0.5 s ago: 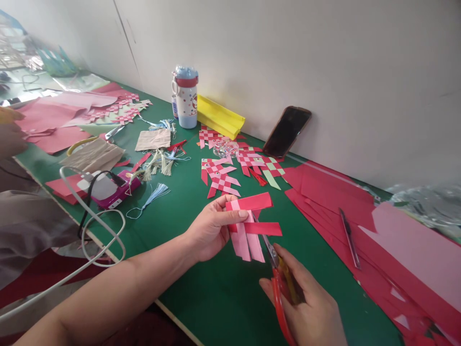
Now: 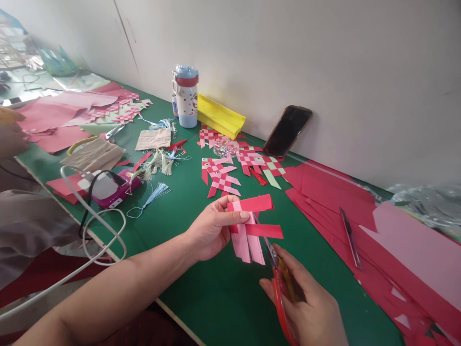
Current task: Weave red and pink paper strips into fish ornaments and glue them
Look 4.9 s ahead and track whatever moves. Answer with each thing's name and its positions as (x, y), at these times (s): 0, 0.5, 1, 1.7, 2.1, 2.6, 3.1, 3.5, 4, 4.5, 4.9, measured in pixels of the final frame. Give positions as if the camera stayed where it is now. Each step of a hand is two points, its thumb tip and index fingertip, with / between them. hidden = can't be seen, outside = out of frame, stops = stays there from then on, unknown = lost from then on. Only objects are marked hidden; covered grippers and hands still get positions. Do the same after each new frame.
red and pink woven paper fish: (249, 226) (236, 208) (239, 243) (193, 285) (191, 282) (224, 320) (224, 320) (224, 320) (224, 320) (228, 324) (228, 323)
scissors with red and yellow handles: (277, 266) (277, 260) (270, 275) (265, 264) stops
small red paper offcut: hidden hidden (252, 206) (252, 206) (255, 216) hidden hidden hidden hidden hidden hidden
left hand: (251, 214)/(237, 210) (239, 200)/(228, 195) (231, 265)/(233, 281) (148, 308)/(171, 322) (147, 311)/(165, 324) (183, 329)/(196, 299) outside/(224, 345) outside/(230, 331) (218, 344)/(236, 334) (214, 325)/(240, 335) (218, 335)/(234, 335)
right hand: (263, 276)/(272, 249) (280, 275)/(284, 244) (283, 289)/(271, 263) (250, 212)/(253, 201) (248, 215)/(251, 206) (252, 219)/(257, 210) outside outside outside outside outside

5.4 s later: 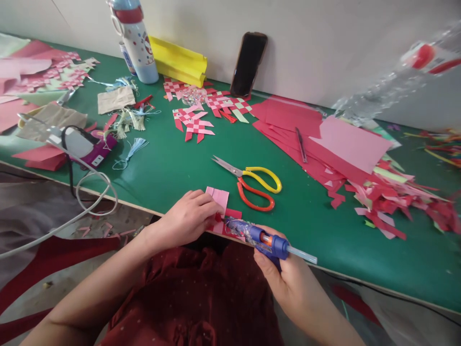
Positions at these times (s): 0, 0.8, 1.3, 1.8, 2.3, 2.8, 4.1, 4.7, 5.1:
red and pink woven paper fish: (218, 211) (219, 212) (219, 213) (219, 213) (220, 213) (218, 209) (191, 224) (173, 230) (175, 227)
scissors with red and yellow handles: (241, 175) (241, 175) (241, 175) (241, 175) (241, 175) (241, 175) (241, 175) (246, 219) (240, 232)
blue hot glue gun: (259, 239) (261, 241) (292, 247) (412, 249) (342, 221) stops
left hand: (211, 215)/(222, 215) (213, 217)/(222, 214) (214, 219)/(220, 219) (215, 237)/(219, 223) (203, 237)/(215, 225) (201, 234)/(215, 222) (188, 213)/(182, 203) (160, 225)/(160, 210) (166, 223)/(163, 211)
right hand: (257, 250)/(250, 229) (257, 250)/(252, 232) (277, 260)/(269, 246) (368, 244)/(366, 233) (357, 237)/(373, 213) (218, 239)/(221, 218) (254, 186)/(252, 171) (245, 235)/(248, 201) unknown

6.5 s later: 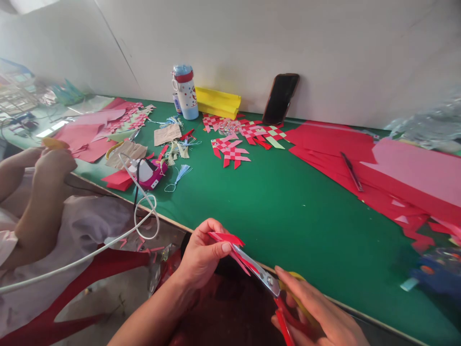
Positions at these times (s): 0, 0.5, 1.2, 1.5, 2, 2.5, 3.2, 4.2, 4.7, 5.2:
red and pink woven paper fish: (232, 250) (232, 250) (232, 251) (232, 251) (232, 250) (233, 251) (236, 253) (264, 262) (270, 265) (263, 280)
scissors with red and yellow handles: (278, 289) (276, 290) (278, 291) (277, 290) (275, 292) (276, 292) (278, 290) (321, 228) stops
left hand: (232, 245)/(219, 237) (230, 245)/(218, 235) (232, 246)/(219, 237) (232, 245)/(218, 237) (232, 244)/(220, 236) (233, 246)/(221, 237) (235, 247)/(223, 238) (249, 272)/(264, 298) (251, 259)/(245, 226) (264, 264)/(253, 230)
right hand: (283, 308)/(278, 268) (278, 306)/(275, 268) (279, 310)/(276, 268) (279, 312)/(275, 270) (276, 312)/(274, 269) (276, 315)/(276, 270) (277, 312)/(278, 269) (337, 294)/(274, 261) (284, 266)/(276, 267) (283, 272)/(276, 277)

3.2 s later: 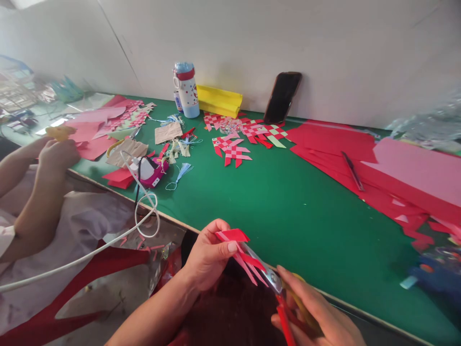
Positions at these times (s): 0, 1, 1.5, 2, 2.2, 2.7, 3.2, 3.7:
red and pink woven paper fish: (238, 251) (266, 260) (273, 263) (265, 278) (270, 267) (270, 272) (263, 269) (262, 268)
scissors with red and yellow handles: (280, 287) (323, 227) stops
left hand: (238, 245)/(225, 237) (252, 270)/(267, 295) (254, 257)/(247, 224) (266, 262)/(255, 228) (255, 249)/(253, 228) (268, 277)/(256, 229) (268, 257)/(255, 232) (269, 262)/(250, 229)
right hand: (279, 309)/(279, 267) (340, 292)/(277, 259) (287, 264)/(278, 265) (285, 270)/(278, 275) (296, 269)/(287, 270) (289, 273)/(277, 274) (283, 283)/(280, 280) (282, 277)/(280, 265)

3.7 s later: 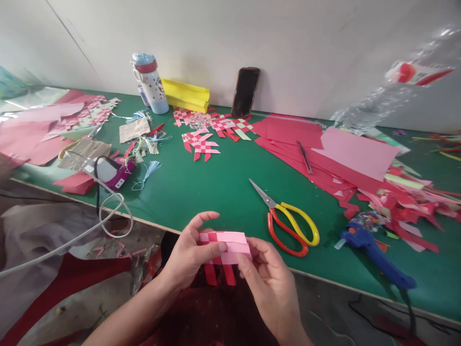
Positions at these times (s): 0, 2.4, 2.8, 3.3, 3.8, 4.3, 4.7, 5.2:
red and pink woven paper fish: (223, 251) (188, 217) (203, 232) (225, 241) (211, 239) (195, 223) stops
scissors with red and yellow handles: (273, 206) (240, 266) (264, 235) (277, 229) (288, 238) (239, 267) stops
left hand: (226, 245)/(215, 217) (185, 216)/(178, 210) (197, 239)/(206, 254) (188, 241)/(181, 206) (208, 236)/(196, 207) (192, 220)/(177, 199) (193, 219)/(181, 201) (197, 221)/(185, 204)
right hand: (239, 256)/(239, 246) (237, 294)/(238, 250) (251, 261)/(254, 223) (251, 247)/(258, 218) (268, 265)/(270, 224) (240, 287)/(239, 251) (237, 286)/(234, 249) (236, 285)/(234, 250)

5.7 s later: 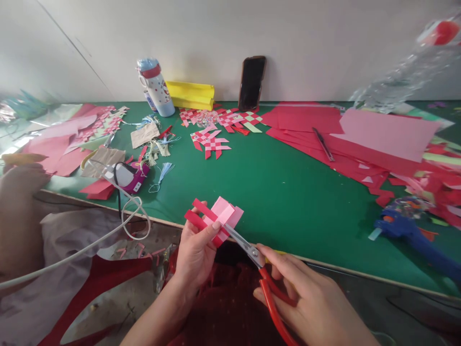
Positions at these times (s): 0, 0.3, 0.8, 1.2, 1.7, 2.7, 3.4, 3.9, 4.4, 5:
red and pink woven paper fish: (216, 220) (217, 220) (217, 221) (219, 222) (222, 223) (222, 222) (213, 215) (227, 203) (240, 212) (239, 216)
scissors with red and yellow handles: (261, 260) (262, 260) (263, 262) (263, 263) (265, 262) (267, 259) (293, 241) (299, 191) (306, 189) (306, 189)
small pink paper offcut: hidden hidden hidden hidden hidden hidden hidden hidden (265, 213) (283, 215)
left hand: (219, 220)/(204, 203) (219, 220)/(205, 203) (221, 220)/(206, 204) (223, 220)/(207, 205) (225, 223)/(210, 207) (225, 222)/(211, 206) (215, 213)/(200, 198) (232, 204)/(216, 189) (248, 211)/(230, 191) (239, 222)/(247, 228)
right hand: (264, 282)/(257, 246) (262, 280)/(257, 246) (265, 284)/(258, 244) (267, 284)/(259, 245) (266, 284)/(262, 246) (266, 280)/(262, 243) (293, 257)/(291, 224) (299, 204)/(297, 191) (264, 212)/(261, 217) (293, 203)/(282, 198)

